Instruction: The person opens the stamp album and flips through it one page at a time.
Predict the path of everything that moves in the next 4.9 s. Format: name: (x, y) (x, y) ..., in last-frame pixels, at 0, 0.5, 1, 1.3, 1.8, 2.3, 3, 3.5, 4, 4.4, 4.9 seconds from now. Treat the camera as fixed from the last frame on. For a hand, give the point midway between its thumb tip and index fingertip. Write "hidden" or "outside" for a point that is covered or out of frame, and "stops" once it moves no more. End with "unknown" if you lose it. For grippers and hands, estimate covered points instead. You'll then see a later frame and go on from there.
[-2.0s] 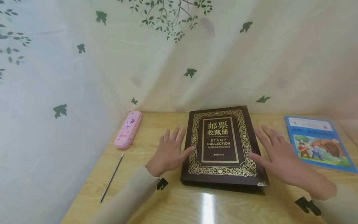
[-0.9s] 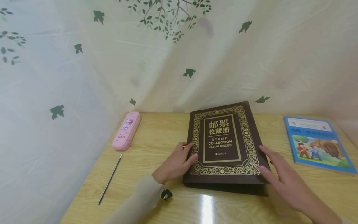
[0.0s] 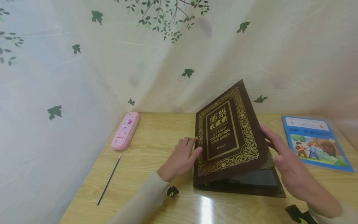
dark brown stamp album binder: (228, 144) (225, 147) (222, 151) (220, 150) (217, 150) (210, 149) (211, 151) stops
left hand: (200, 142) (208, 132) (204, 141) (192, 143) (184, 143) (154, 143) (148, 153) (156, 161) (159, 167) stops
right hand: (268, 137) (247, 137) (218, 146) (207, 153) (199, 160) (218, 166) (256, 173) (259, 172) (272, 172) (271, 169) (274, 168)

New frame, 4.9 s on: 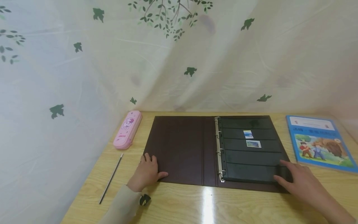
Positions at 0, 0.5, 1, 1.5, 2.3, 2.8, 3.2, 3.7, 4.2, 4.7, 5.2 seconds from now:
left hand: (160, 166) (161, 166) (161, 166) (161, 166) (161, 165) (161, 164) (166, 140) (192, 152) (192, 156) (188, 157) (182, 159)
right hand: (277, 168) (276, 164) (269, 156) (265, 150) (237, 139) (223, 148) (218, 159) (214, 163) (223, 153) (219, 152) (215, 154)

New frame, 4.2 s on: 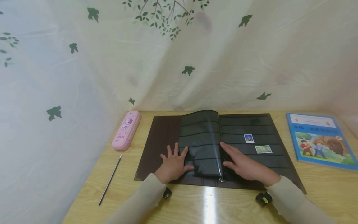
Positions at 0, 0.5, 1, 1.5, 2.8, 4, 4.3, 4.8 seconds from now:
left hand: (191, 156) (187, 157) (181, 159) (180, 159) unknown
right hand: (223, 153) (218, 151) (214, 153) (260, 166) (275, 164) (253, 158) (244, 151) (230, 146)

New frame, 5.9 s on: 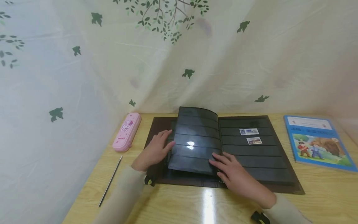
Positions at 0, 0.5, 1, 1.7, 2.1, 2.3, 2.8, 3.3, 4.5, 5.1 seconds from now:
left hand: (174, 137) (185, 157) (184, 157) (181, 159) (174, 161) stops
right hand: (213, 167) (215, 165) (221, 158) (216, 157) (212, 159) (220, 156) (256, 162) (272, 166) (273, 161) (269, 156)

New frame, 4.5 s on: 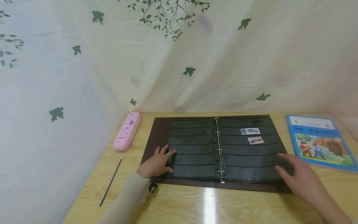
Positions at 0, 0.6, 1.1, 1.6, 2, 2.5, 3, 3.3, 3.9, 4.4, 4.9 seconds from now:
right hand: (275, 160) (271, 154) (257, 149) (248, 141) (228, 142) (215, 165) (213, 168) (217, 159) (218, 153) (216, 152) (254, 157)

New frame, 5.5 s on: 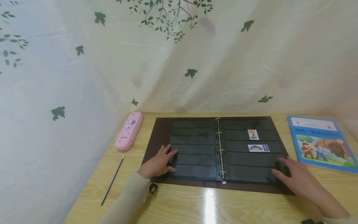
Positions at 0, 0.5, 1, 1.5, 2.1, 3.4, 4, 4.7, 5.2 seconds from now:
left hand: (177, 160) (177, 160) (177, 160) (177, 160) (177, 160) (177, 160) (177, 160) (174, 141) (185, 155)
right hand: (275, 163) (274, 163) (274, 161) (268, 160) (254, 156) (243, 136) (225, 144) (214, 159) (217, 159)

